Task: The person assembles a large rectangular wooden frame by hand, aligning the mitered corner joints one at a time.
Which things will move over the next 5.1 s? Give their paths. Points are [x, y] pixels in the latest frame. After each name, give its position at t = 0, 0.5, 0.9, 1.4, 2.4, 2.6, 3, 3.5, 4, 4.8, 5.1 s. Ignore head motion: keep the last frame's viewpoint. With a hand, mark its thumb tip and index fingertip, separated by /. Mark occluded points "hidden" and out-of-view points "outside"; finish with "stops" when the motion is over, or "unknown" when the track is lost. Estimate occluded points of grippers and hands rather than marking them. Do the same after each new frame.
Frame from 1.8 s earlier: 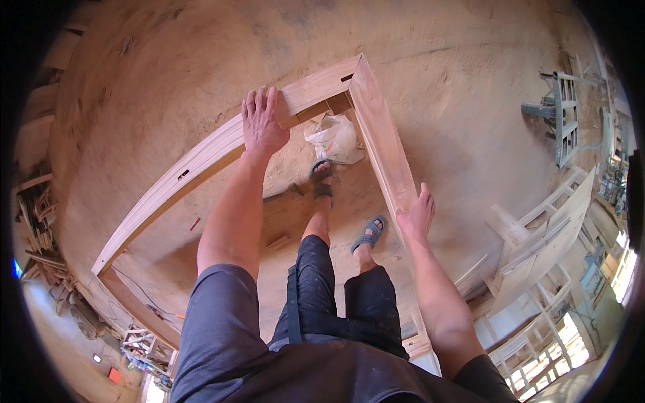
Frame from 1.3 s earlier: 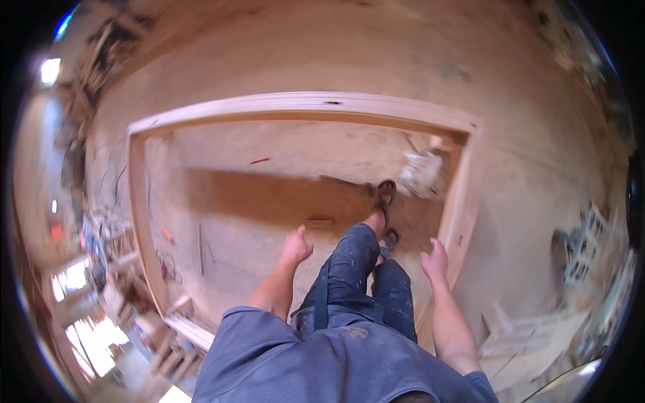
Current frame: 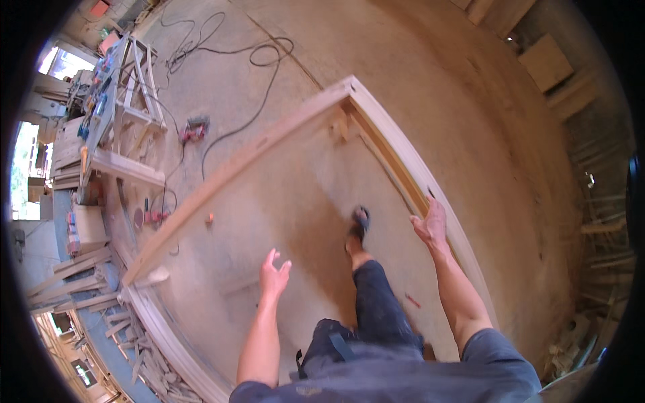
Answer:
large rectangular wooden frame: [350, 88] [348, 99] [354, 102] [355, 103] [353, 104] [354, 104] [355, 104] [358, 111] [359, 118] [349, 123] [349, 123]
left hand: [290, 256]/[275, 243] [302, 136]/[287, 115] [305, 131]/[299, 114] [304, 132]/[299, 116] [304, 134]/[297, 116] [305, 134]/[297, 115] [306, 132]/[298, 114] [307, 135]/[299, 116] [308, 138]/[299, 118] stops
right hand: [415, 215]/[428, 195] [397, 164]/[406, 143] [404, 163]/[409, 146] [403, 163]/[409, 147] [402, 164]/[408, 149] [400, 163]/[406, 146] [386, 145]/[395, 131] [387, 144]/[394, 132] [368, 130]/[379, 114] stops

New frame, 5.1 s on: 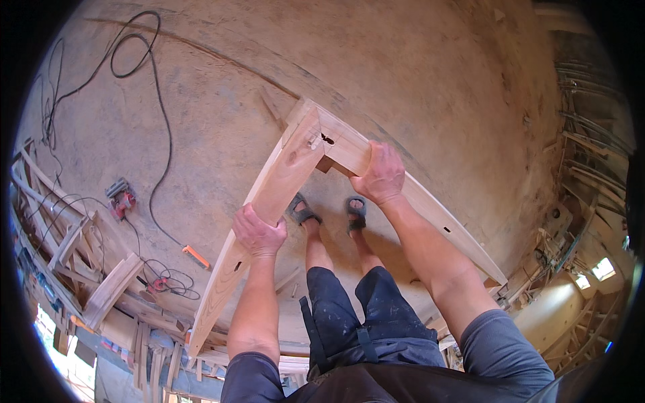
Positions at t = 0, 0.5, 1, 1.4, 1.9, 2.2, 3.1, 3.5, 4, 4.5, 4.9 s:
large rectangular wooden frame: [316, 135] [319, 134] [319, 135] [320, 132] [316, 123] [320, 124] [500, 277] stops
left hand: [275, 216]/[251, 203] [279, 216]/[251, 200] [278, 216]/[252, 200] [278, 213]/[250, 198] [273, 207]/[246, 194] [275, 200]/[248, 184] [296, 266]/[293, 240] [342, 294]/[347, 273] [413, 310]/[421, 295] [462, 294]/[469, 283] [492, 280]/[502, 270]
right hand: [357, 171]/[372, 142] [358, 169]/[372, 141] [358, 167]/[372, 140] [359, 165]/[372, 138] [356, 160]/[369, 137] [372, 174]/[385, 148] [368, 331]/[371, 324] [363, 340]/[367, 334] [362, 346]/[363, 343] [418, 329]/[419, 327] [463, 314]/[467, 315]

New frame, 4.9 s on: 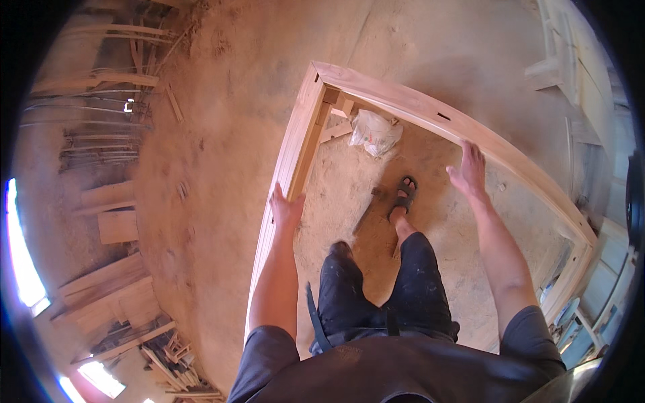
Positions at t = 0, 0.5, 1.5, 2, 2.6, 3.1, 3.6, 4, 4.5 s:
large rectangular wooden frame: [321, 79] [324, 85] [588, 233] stops
left hand: [303, 196]/[276, 183] [317, 133]/[290, 124] [305, 149]/[283, 134] [383, 184]/[383, 155] [526, 223]/[532, 204] [575, 228]/[581, 210] [577, 233]/[585, 218] [578, 233]/[584, 222] [579, 232]/[584, 223]
right hand: [452, 169]/[462, 142] [434, 131]/[437, 97] [405, 210]/[414, 198] [420, 287]/[425, 281] [467, 323]/[469, 321] [547, 303]/[556, 306] [555, 294]/[562, 294] stops

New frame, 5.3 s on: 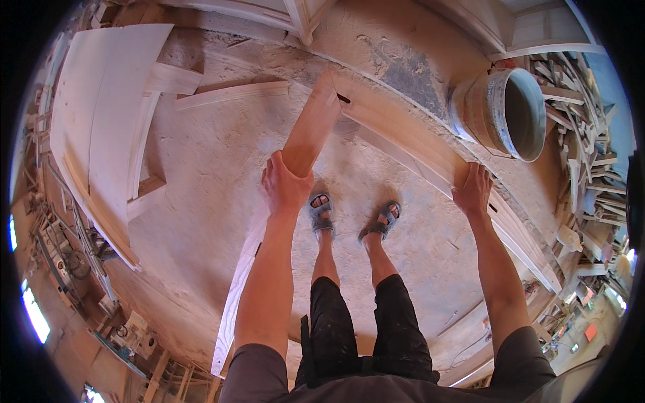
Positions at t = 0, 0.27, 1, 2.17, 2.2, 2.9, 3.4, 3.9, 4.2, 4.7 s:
large rectangular wooden frame: [331, 97] [329, 95] [560, 283] stops
left hand: [306, 172]/[281, 155] [306, 172]/[278, 152] [300, 192]/[273, 160] [513, 245]/[517, 221] [520, 246]/[525, 225] [554, 280]/[560, 268] stops
right hand: [456, 188]/[468, 165] [455, 187]/[467, 164] [523, 341]/[525, 323] [514, 345]/[514, 342] [512, 344]/[512, 341] [527, 331]/[527, 331] [535, 313]/[541, 313] [531, 311]/[537, 309] [533, 309]/[537, 309] [535, 305]/[539, 306]

